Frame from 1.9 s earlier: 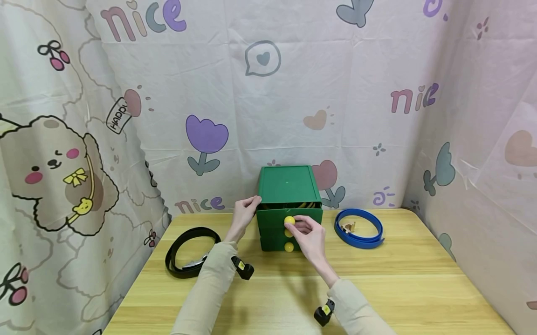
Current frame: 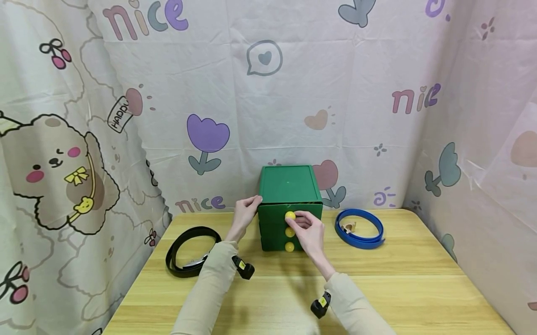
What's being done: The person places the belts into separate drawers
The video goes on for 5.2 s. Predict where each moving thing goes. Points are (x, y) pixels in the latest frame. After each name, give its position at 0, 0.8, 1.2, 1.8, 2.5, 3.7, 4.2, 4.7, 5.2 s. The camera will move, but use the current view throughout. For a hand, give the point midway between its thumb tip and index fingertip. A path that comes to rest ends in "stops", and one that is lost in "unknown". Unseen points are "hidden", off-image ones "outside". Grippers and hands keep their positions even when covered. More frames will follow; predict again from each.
right hand: (284, 218) (284, 216) (284, 216) (284, 216) (285, 219) (285, 236) stops

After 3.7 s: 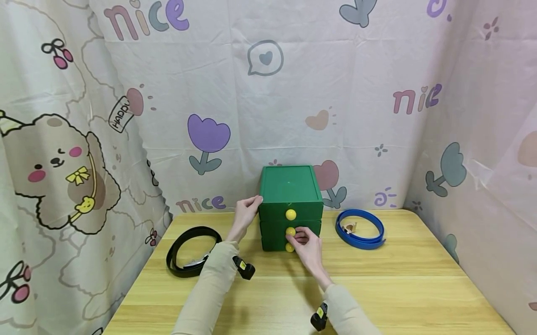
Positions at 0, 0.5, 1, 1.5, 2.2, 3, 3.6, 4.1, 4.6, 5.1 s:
green drawer with yellow knob: (290, 230) (290, 230) (291, 230) (291, 229) (291, 232) (291, 235) (291, 237) (291, 238) stops
right hand: (285, 236) (285, 236) (285, 235) (285, 236) (285, 238) (285, 241) (285, 244) (285, 246) (286, 249) (286, 251)

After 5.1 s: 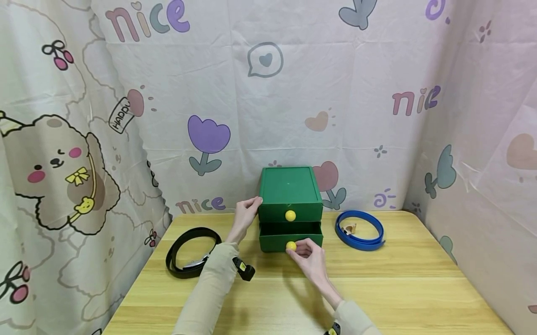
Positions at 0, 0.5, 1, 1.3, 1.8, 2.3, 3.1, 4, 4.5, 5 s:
green drawer with yellow knob: (291, 243) (291, 245) (291, 248) (291, 249) (291, 251) (291, 253) (292, 258) (292, 262) (292, 264) (292, 267)
right hand: (285, 252) (285, 254) (286, 257) (285, 259) (286, 261) (286, 264) (287, 269) (288, 275) (288, 277) (289, 280)

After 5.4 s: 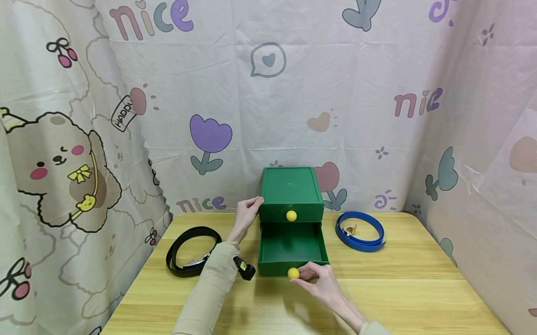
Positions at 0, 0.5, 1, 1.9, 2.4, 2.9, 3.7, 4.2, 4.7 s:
right hand: (289, 282) (289, 284) (290, 286) (290, 288) (290, 289) (290, 289) (297, 285) (323, 265) (346, 241)

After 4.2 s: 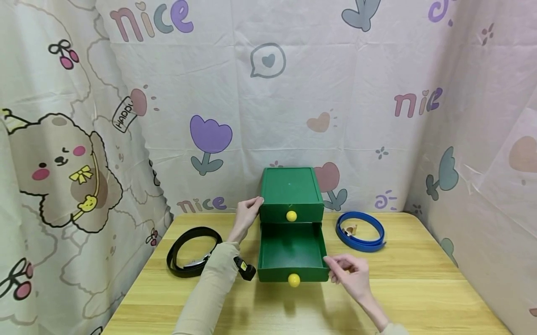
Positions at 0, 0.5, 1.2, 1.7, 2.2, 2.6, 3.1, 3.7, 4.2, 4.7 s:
coiled blue belt: (360, 232) (360, 232) (360, 231) (360, 231) (358, 233) (354, 236) (353, 235) (350, 232) (349, 228) (352, 227)
right hand: (322, 265) (346, 241) (353, 241) (351, 244) (350, 248) (348, 253) (349, 253) (348, 249) (349, 247) (355, 245)

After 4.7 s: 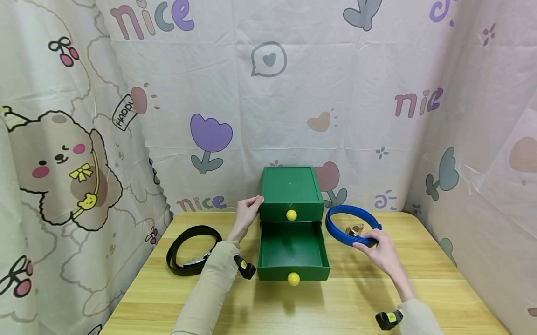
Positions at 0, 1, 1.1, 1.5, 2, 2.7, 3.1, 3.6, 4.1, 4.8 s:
coiled blue belt: (352, 226) (359, 229) (358, 230) (351, 234) (338, 239) (321, 242) (313, 244) (304, 245) (297, 245) (294, 246)
right hand: (354, 245) (372, 248) (373, 249) (369, 252) (358, 256) (338, 258) (329, 259) (318, 260) (309, 261) (304, 260)

